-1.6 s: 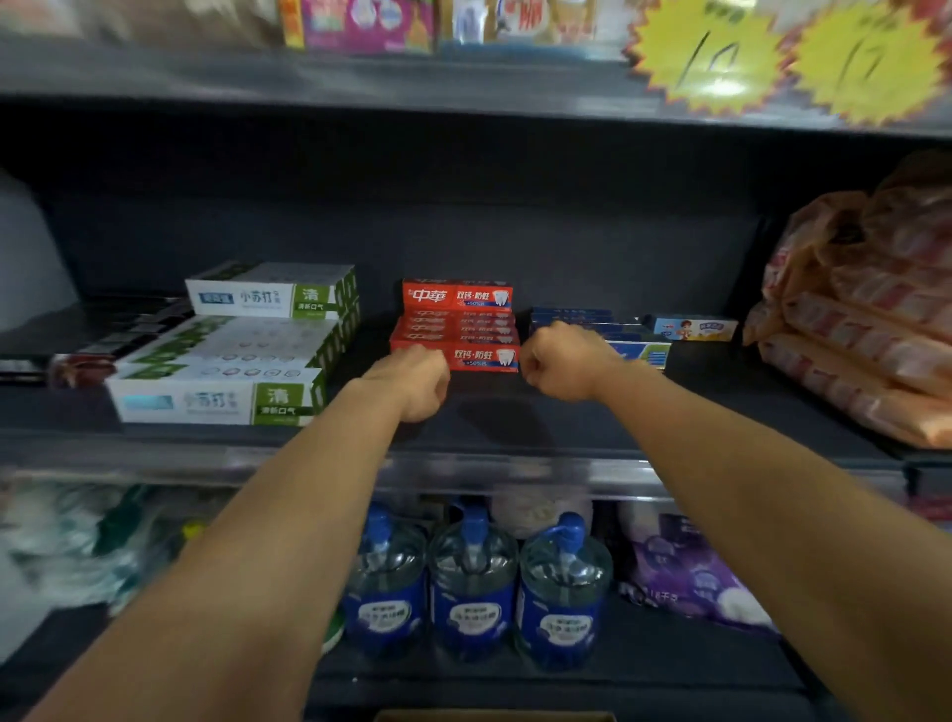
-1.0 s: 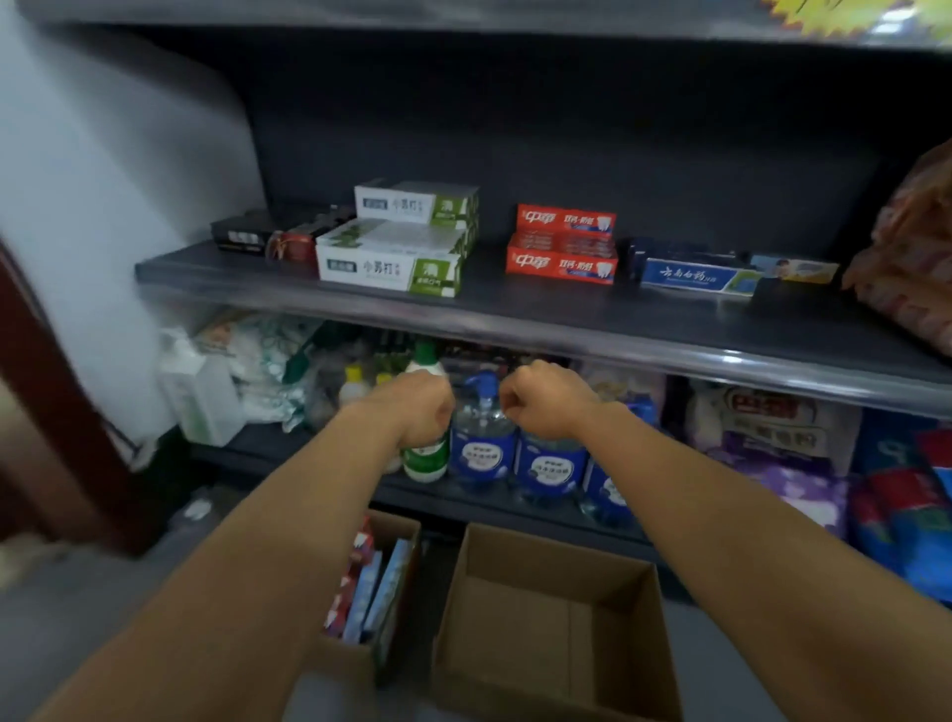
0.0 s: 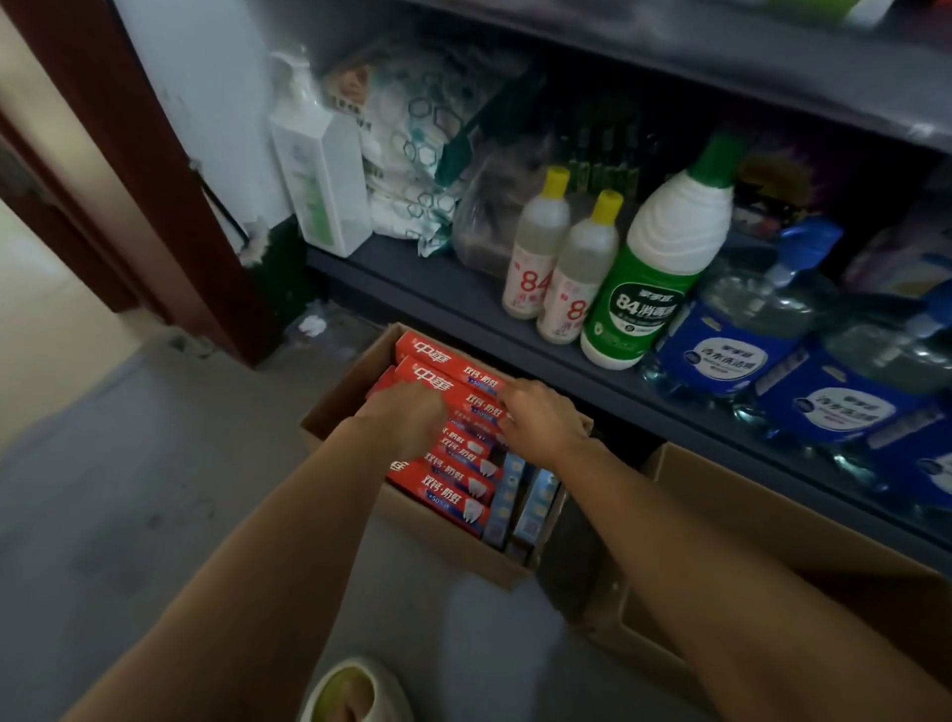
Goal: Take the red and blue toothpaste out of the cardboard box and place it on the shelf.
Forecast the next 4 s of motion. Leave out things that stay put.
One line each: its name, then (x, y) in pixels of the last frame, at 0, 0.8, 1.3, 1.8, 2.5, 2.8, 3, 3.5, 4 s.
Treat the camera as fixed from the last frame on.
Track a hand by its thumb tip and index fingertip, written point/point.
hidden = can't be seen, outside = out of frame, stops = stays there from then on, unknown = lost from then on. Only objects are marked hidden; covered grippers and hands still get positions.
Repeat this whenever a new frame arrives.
pair of red toothpaste boxes: (455, 375) (461, 383) (503, 391) (689, 347) hidden outside outside outside outside
pair of red toothpaste boxes: (449, 457) (449, 457) (438, 466) (596, 421) hidden hidden outside outside outside
left hand: (443, 429)/(438, 433) (434, 453)/(451, 428) (436, 463)/(461, 428) (545, 412)/(584, 366) outside outside outside outside outside
right hand: (498, 415)/(500, 394) (503, 419)/(515, 388) (543, 414)/(554, 388) (757, 379)/(774, 352) outside outside outside outside outside

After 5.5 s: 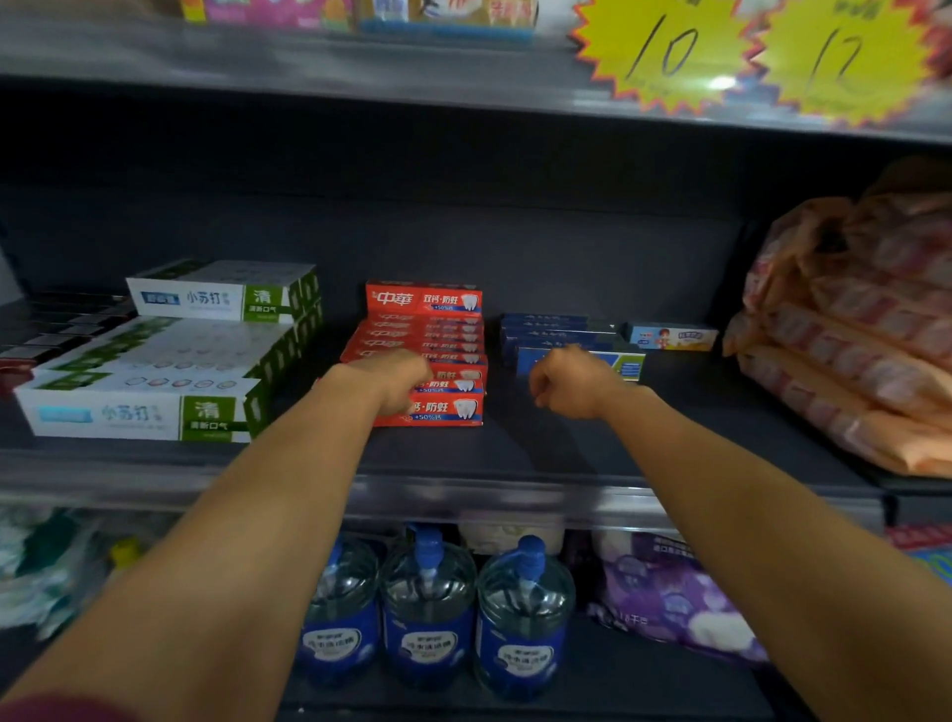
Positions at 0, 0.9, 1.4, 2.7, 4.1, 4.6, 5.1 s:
pair of red toothpaste boxes: (416, 406) (418, 391) (421, 390) (418, 373) stops
left hand: (415, 408)/(432, 383) (417, 384)/(444, 353) (420, 385)/(447, 351) outside outside outside outside
right hand: (544, 399)/(534, 399) (536, 394)/(529, 399) (531, 397)/(524, 402) outside outside outside outside

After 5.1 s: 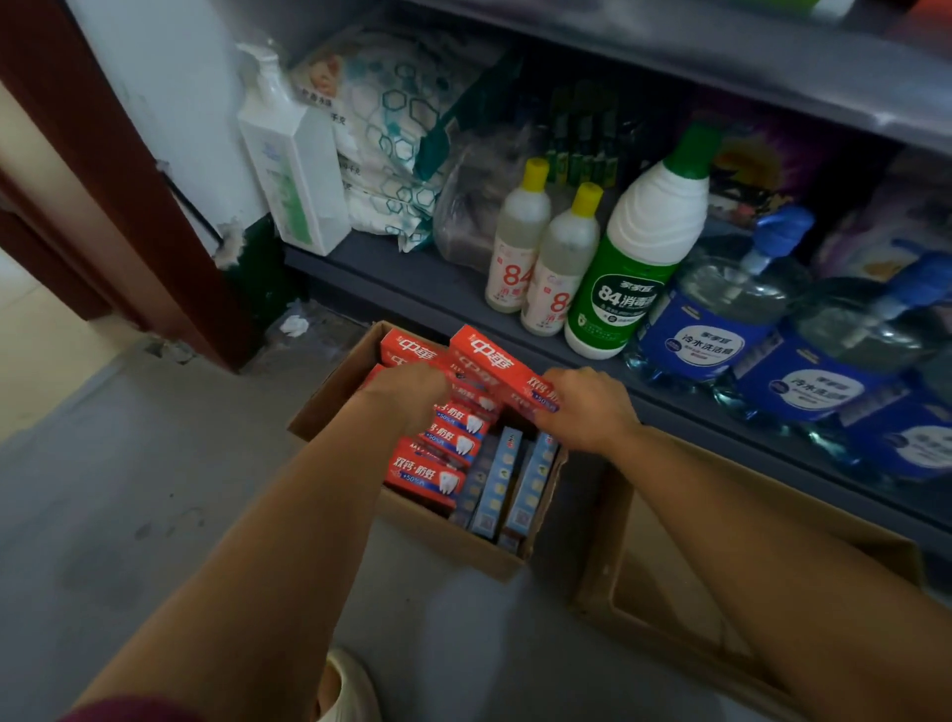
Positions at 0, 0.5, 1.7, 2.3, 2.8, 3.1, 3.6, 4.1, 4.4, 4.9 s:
pair of red toothpaste boxes: (503, 377) (535, 358) (704, 332) outside outside outside outside outside outside outside
pair of red toothpaste boxes: (442, 372) (453, 375) (554, 361) outside outside outside outside outside outside outside
left hand: (432, 413)/(439, 398) (447, 384)/(465, 348) (542, 359)/(551, 328) outside outside outside outside outside outside outside
right hand: (531, 410)/(545, 389) (556, 385)/(568, 358) (765, 377)/(760, 350) outside outside outside outside outside outside outside

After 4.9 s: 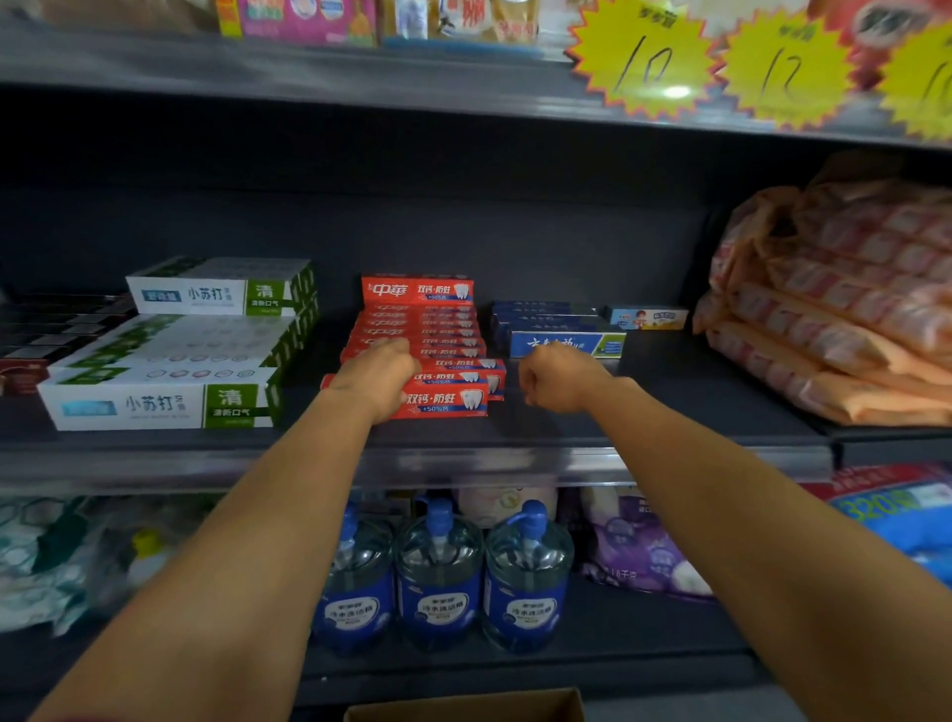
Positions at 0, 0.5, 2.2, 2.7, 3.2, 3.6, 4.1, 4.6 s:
right hand: (533, 393)/(526, 391) (532, 396)/(526, 394) outside outside outside outside outside outside

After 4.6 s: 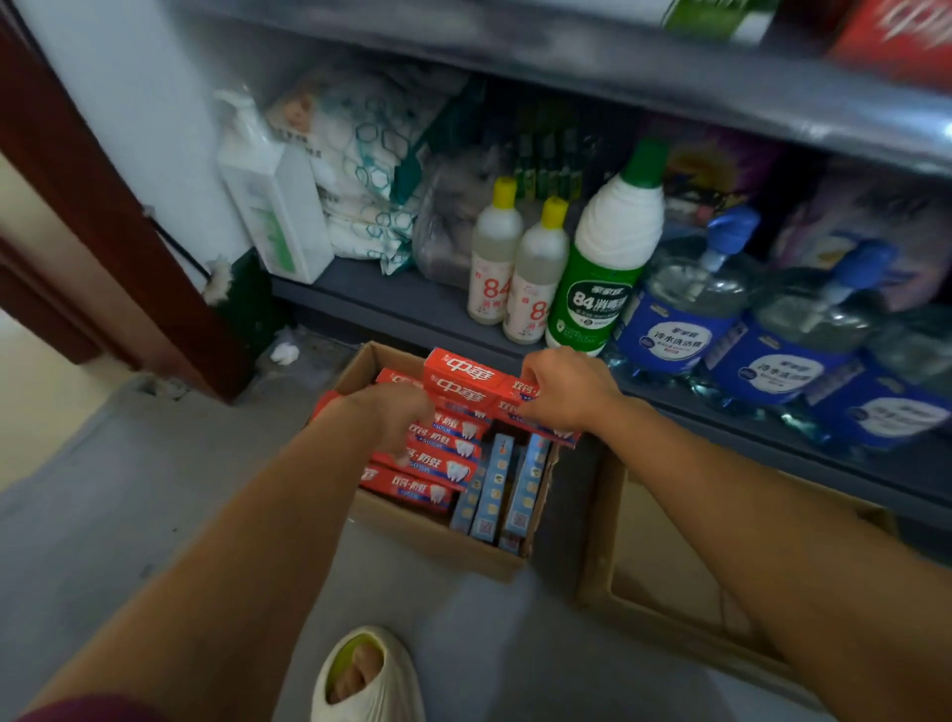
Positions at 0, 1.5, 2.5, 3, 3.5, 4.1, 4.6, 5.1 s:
pair of red toothpaste boxes: (495, 396) outside outside outside stops
pair of red toothpaste boxes: (411, 439) outside outside outside outside outside outside outside
left hand: (403, 459)/(429, 422) outside outside outside outside outside outside outside
right hand: (517, 406)/(527, 384) outside outside outside outside outside outside outside

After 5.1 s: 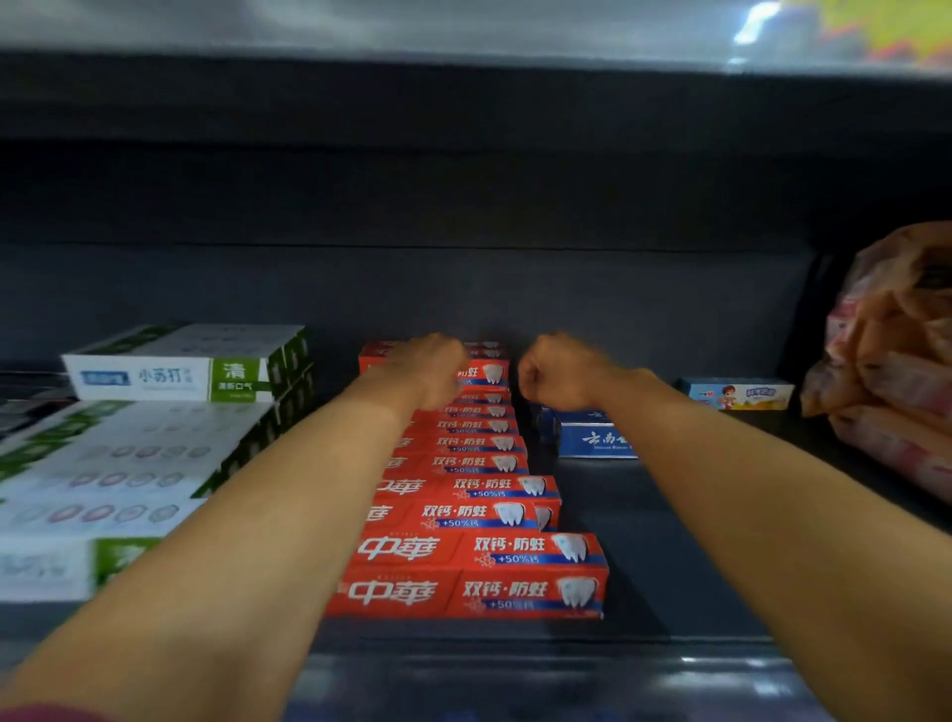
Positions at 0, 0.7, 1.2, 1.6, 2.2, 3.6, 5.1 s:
left hand: (461, 386)/(461, 375) (417, 477)/(427, 490) outside outside outside outside outside
right hand: (527, 385)/(526, 397) (501, 462)/(496, 476) outside outside outside outside outside

